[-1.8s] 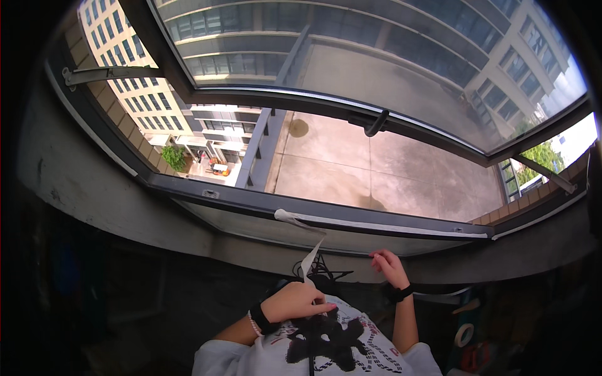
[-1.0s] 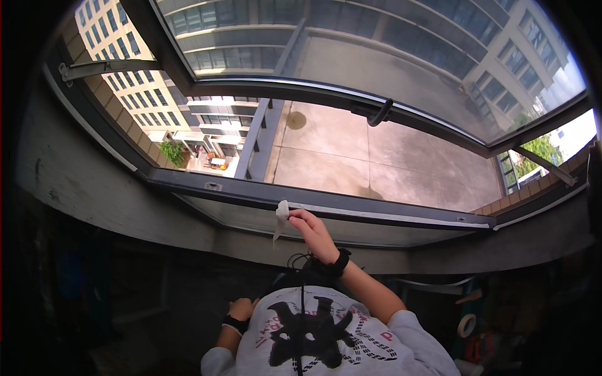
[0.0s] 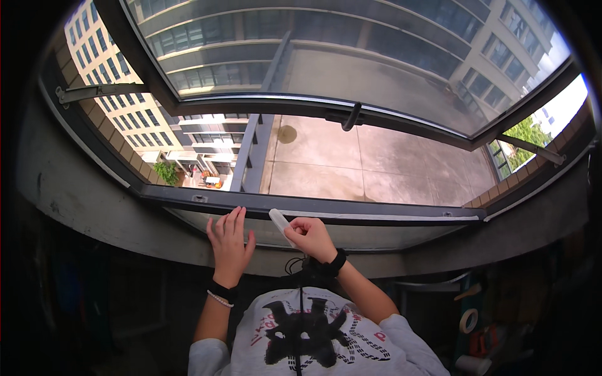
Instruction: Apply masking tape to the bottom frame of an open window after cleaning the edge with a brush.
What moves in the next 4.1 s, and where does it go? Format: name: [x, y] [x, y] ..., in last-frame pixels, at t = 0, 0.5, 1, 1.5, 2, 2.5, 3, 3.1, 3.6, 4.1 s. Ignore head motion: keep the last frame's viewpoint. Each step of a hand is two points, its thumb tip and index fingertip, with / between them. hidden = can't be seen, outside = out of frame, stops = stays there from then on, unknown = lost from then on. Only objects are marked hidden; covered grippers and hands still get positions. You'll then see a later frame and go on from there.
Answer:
strip of white masking tape: [334, 216] [364, 235] [467, 265] [487, 293] [491, 315] outside [431, 334] [418, 318] [449, 297] [541, 288]
left hand: [249, 234]/[242, 209] [266, 242]/[264, 222] [278, 245]/[313, 238] [282, 248]/[321, 250] [295, 239]/[303, 263] [295, 227]/[298, 247] [328, 240]/[332, 248] [338, 259]/[342, 263] [334, 269]/[336, 273] [352, 238]/[350, 244]
right hand: [286, 230]/[287, 233] [409, 260]/[409, 263] [520, 327]/[517, 326] outside outside unknown

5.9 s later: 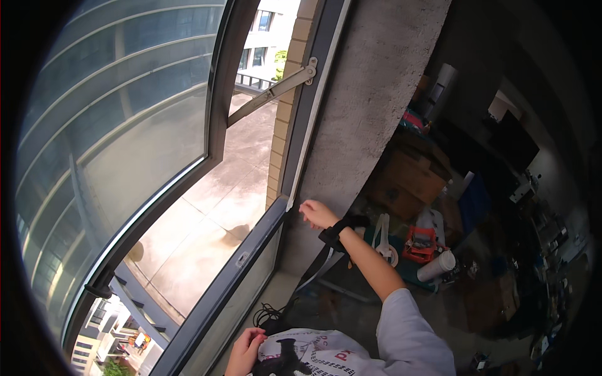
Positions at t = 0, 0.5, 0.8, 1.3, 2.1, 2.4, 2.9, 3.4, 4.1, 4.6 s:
strip of white masking tape: [318, 103] [318, 103] [318, 103] [335, 42] [341, 79] [401, 59] [468, 75] [506, 88] [511, 57] [523, 64]
left hand: [261, 336]/[263, 332] [258, 343]/[259, 338] [267, 345]/[267, 339] [270, 347]/[270, 341] [262, 368]/[262, 363] outside/[258, 371] outside stops
right hand: [301, 206]/[301, 212] [288, 203]/[288, 212] [291, 203]/[292, 212] [321, 188]/[323, 202] [537, 244]/[517, 257] [566, 269]/[550, 286] [572, 292]/[555, 309] unknown

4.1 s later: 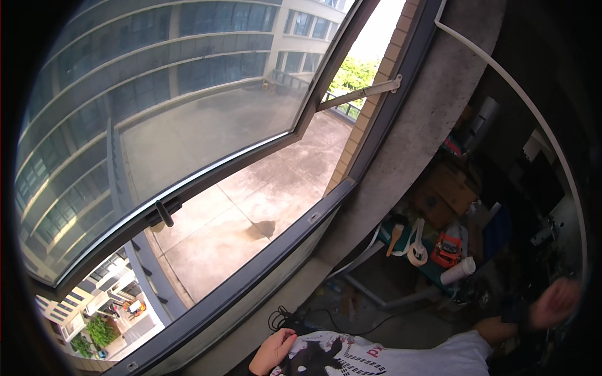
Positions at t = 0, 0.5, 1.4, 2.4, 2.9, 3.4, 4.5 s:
strip of white masking tape: [522, 94] [534, 99] [513, 162] [533, 228] [446, 232] [414, 286] [409, 241]
left hand: [294, 338]/[293, 335] [295, 338]/[292, 335] [302, 336]/[298, 335] [306, 331]/[303, 330] [315, 335]/[312, 331] [304, 331]/[304, 330] [337, 281]/[336, 277]

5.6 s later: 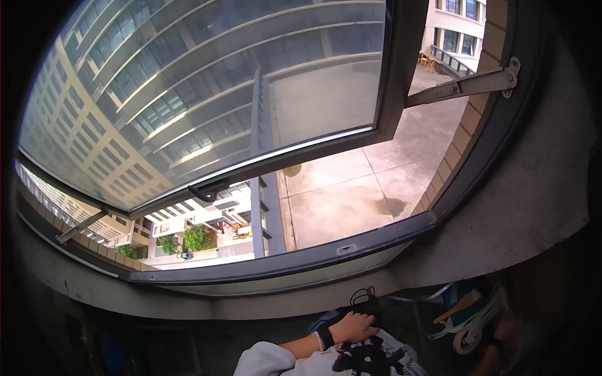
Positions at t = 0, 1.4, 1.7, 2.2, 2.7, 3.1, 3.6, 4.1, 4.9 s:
left hand: [377, 330]/[367, 324] [344, 313]/[344, 309] [293, 305]/[297, 300] [225, 312]/[226, 308] [176, 321]/[175, 318] [147, 306]/[144, 302] [116, 280]/[111, 285] [122, 273]/[116, 272] [126, 281]/[126, 282]
right hand: [510, 312]/[515, 312] [502, 290]/[508, 280] [467, 287]/[475, 277] [379, 289]/[380, 276] [291, 283]/[294, 254] [279, 288]/[296, 253] [258, 302]/[273, 280] [300, 309]/[313, 293] [318, 310]/[330, 293]

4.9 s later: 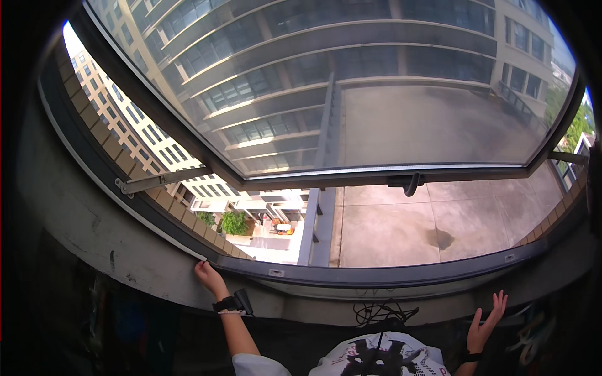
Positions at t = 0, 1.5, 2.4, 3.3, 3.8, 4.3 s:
strip of white masking tape: [105, 192] [97, 183] [93, 180] hidden hidden hidden
left hand: [203, 261]/[201, 261] [202, 264]/[202, 257] [193, 255]/[198, 251] [220, 344]/[211, 335] outside/[336, 373] outside
right hand: [482, 310]/[496, 294] [479, 313]/[486, 299] [474, 314]/[478, 304] [454, 310]/[454, 304] [453, 316]/[454, 310] [448, 320]/[449, 313]

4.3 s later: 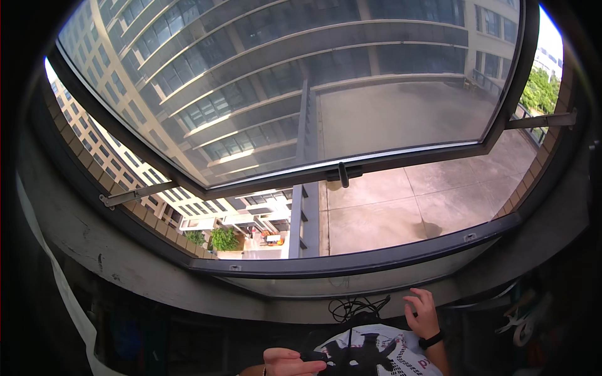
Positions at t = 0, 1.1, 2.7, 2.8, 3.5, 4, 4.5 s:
strip of white masking tape: [64, 287] [325, 366] [546, 297] [543, 302] hidden hidden hidden
roll of masking tape: [523, 333] [523, 333] [523, 333] [523, 333] [523, 332] [544, 334] [539, 337]
left hand: outside [332, 322]/[348, 336] [427, 315]/[422, 314] [428, 316]/[422, 314] [448, 316]/[443, 315] [445, 322]/[442, 320] [479, 319]/[482, 313]
right hand: [408, 307]/[408, 300] [356, 329]/[349, 316] [566, 295]/[567, 291] [556, 307]/[554, 306] [522, 338]/[525, 337] [553, 330]/[550, 331] [544, 333]/[544, 335]

